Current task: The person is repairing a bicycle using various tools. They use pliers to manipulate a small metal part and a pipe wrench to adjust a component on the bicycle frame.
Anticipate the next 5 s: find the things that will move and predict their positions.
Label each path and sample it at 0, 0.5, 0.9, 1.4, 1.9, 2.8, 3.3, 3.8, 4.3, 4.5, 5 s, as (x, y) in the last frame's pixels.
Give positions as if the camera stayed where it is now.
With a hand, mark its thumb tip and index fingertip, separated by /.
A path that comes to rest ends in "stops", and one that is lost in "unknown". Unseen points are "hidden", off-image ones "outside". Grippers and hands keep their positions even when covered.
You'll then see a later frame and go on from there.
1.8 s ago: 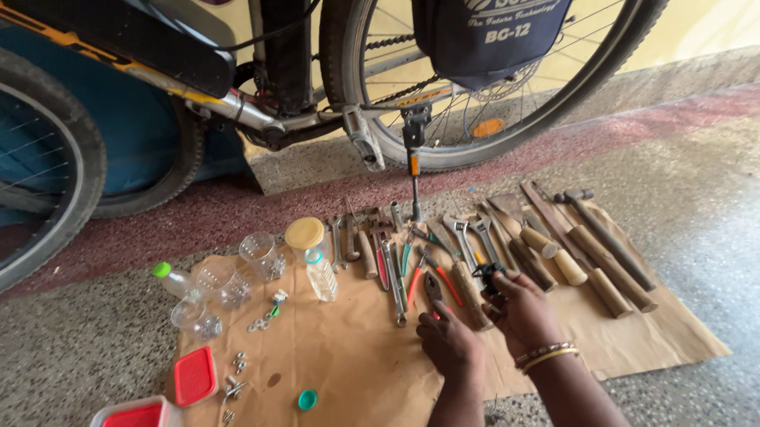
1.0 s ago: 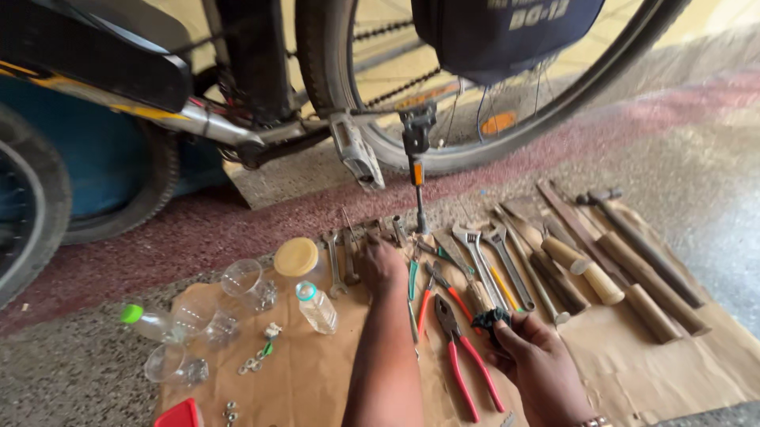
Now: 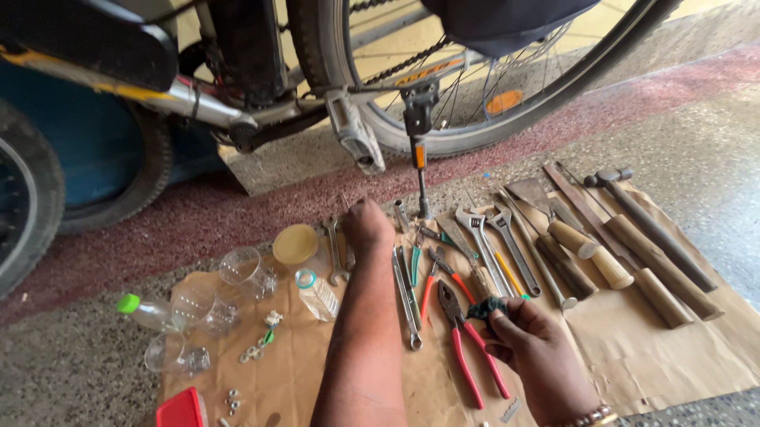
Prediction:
rusty pipe wrench with red handle: (395, 304) (407, 350) outside outside outside stops
small dark rag: (486, 311) (479, 328) (441, 415) outside hidden hidden hidden hidden hidden hidden (431, 387)
teal bottle cap: outside outside outside outside outside (305, 267) (305, 269) (303, 267) (308, 262) (314, 265) (348, 308)
small clear plastic bottle: (317, 297) (317, 297) (317, 297) (317, 297) (317, 297) (324, 294) (324, 295) (324, 294) (325, 288) (330, 288) (367, 333)
left hand: (364, 202)/(374, 215) (419, 315)/(393, 309) outside outside outside (313, 270)/(299, 252) (315, 271)/(301, 253) (316, 269)/(303, 255) (315, 263)/(314, 254) (321, 264)/(315, 257) (356, 307)/(354, 300)
right hand: (499, 314)/(488, 312) (481, 326)/(471, 327) (440, 416)/(429, 415) outside outside (400, 413)/outside (404, 394)/(419, 420) (402, 399)/(419, 423) (402, 399)/(417, 426) (400, 401)/(417, 426) (398, 404)/(418, 365)

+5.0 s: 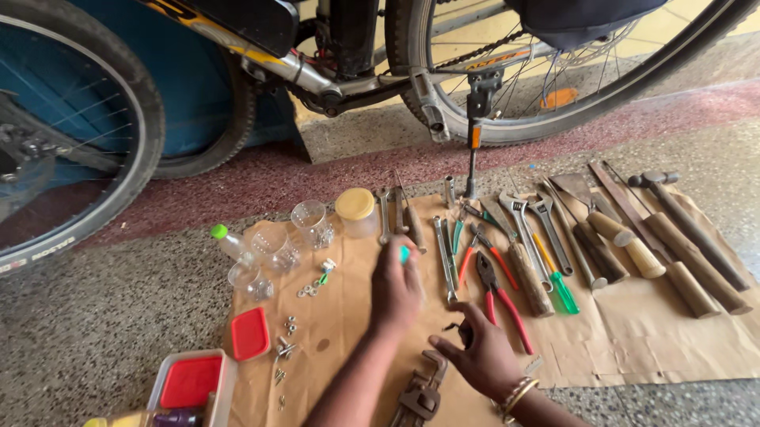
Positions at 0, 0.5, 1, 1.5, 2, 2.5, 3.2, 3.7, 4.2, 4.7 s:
small dark rag: (464, 333) hidden hidden hidden hidden hidden hidden hidden (465, 337) (445, 333)
teal bottle cap: (404, 254) (459, 322) (448, 331) (453, 315) (448, 337) (443, 328) (404, 310) (343, 246) stops
small clear plastic bottle: (413, 282) (459, 340) (455, 347) (461, 337) (455, 368) (451, 356) (422, 345) (358, 270) stops
left hand: (412, 252)/(410, 247) (459, 331)/(458, 296) (459, 341)/(454, 311) (467, 322)/(441, 308) (452, 351)/(455, 324) (450, 343)/(445, 321) (418, 315)/(404, 303) (358, 245)/(341, 245) (348, 312)/(409, 299) (404, 361)/(467, 353)
right hand: (434, 342)/(453, 316) (448, 344)/(456, 327) (438, 360)/(446, 325) (445, 351)/(457, 314) (438, 388)/(441, 352) (434, 374)/(433, 328) (433, 376)/(452, 323) (447, 372)/(450, 368) (457, 338)/(456, 333) (449, 340)/(431, 332)

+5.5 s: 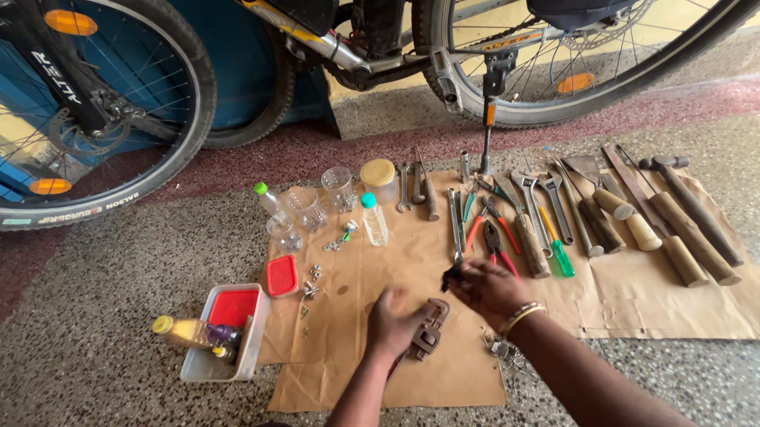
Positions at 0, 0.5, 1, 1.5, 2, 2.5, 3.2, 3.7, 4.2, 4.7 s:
rusty pipe wrench with red handle: (412, 338) (415, 340) (410, 330) (402, 324) (399, 324) (392, 327) stops
small dark rag: (452, 276) (453, 292) (463, 294) (446, 297) (445, 301) (440, 297) (463, 288) (428, 312) (443, 305) (429, 319)
left hand: (431, 307)/(405, 295) (420, 363)/(396, 334) (434, 339)/(401, 337) (424, 328)/(397, 311) (422, 326)/(403, 295) (422, 326)/(409, 296) (422, 323)/(409, 301) (414, 332)/(394, 299) stops
right hand: (468, 268)/(465, 265) (459, 285)/(452, 279) (461, 296)/(457, 288) (450, 298)/(447, 290) (449, 303)/(443, 296) (446, 297)/(438, 293) (465, 292)/(460, 284) (437, 318)/(432, 311) (447, 304)/(442, 299) (433, 320)/(427, 313)

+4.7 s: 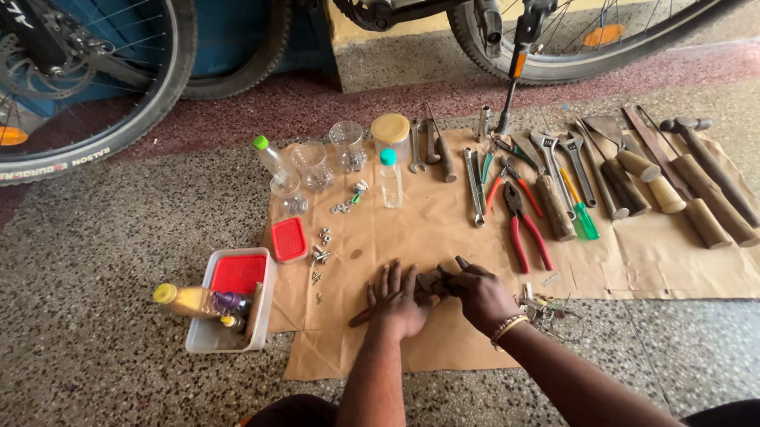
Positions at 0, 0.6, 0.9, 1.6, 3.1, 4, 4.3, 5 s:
rusty pipe wrench with red handle: (416, 291) (416, 291) (416, 291) (416, 291) (400, 300) (404, 302) (414, 296) (415, 290)
small dark rag: (451, 285) (436, 272) (448, 281) (424, 289) (406, 296) (415, 293) (426, 289) (430, 308)
left hand: (436, 299)/(411, 264) (435, 299)/(409, 266) (435, 303)/(409, 267) (433, 299)/(411, 268) (365, 322)/(356, 314) (358, 315)/(353, 309) (411, 309)/(394, 273) (437, 338)/(402, 279)
right hand: (456, 286)/(449, 279) (437, 267)/(434, 263) (459, 285)/(453, 286) (428, 280)/(428, 280) (409, 298)/(400, 295) (413, 294)/(419, 293) (437, 280)/(431, 277) (443, 313)/(427, 306)

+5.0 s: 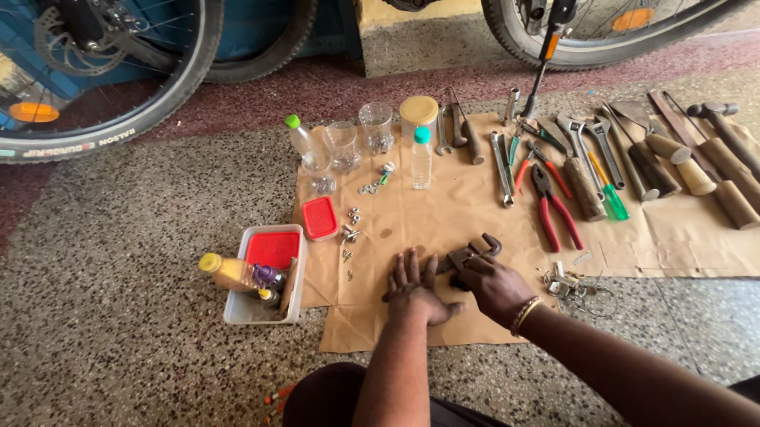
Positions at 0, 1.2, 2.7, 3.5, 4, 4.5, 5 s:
small dark rag: (461, 279) (474, 252) (463, 252) (469, 245) (474, 246) (477, 236) (464, 255)
right hand: (473, 283)/(457, 277) (485, 253)/(475, 244) (470, 246)/(460, 241) (474, 237)/(469, 236) (474, 244)/(477, 241) (482, 235)/(485, 232) (470, 249)/(468, 244)

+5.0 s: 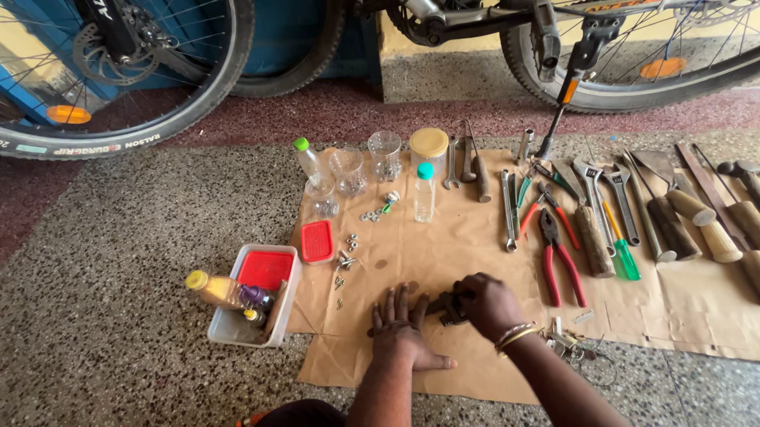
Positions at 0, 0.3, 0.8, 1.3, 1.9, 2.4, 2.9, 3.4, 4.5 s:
small dark rag: (458, 300) (457, 298) (451, 305) (438, 302) (458, 286) (449, 305) (455, 309) (454, 334) (495, 280)
left hand: (452, 368)/(421, 292) (452, 367)/(421, 292) (451, 367)/(421, 291) (452, 368)/(420, 291) (451, 369)/(422, 291) (453, 369)/(420, 292) (452, 368)/(422, 291) (455, 371)/(424, 291) (455, 317)/(438, 320)
right hand: (465, 295)/(464, 290) (460, 293)/(457, 282) (462, 304)/(455, 302) (447, 310)/(444, 310) (464, 288)/(462, 289) (463, 314)/(457, 309) (467, 317)/(459, 308) (458, 328)/(449, 328) (500, 282)/(500, 280)

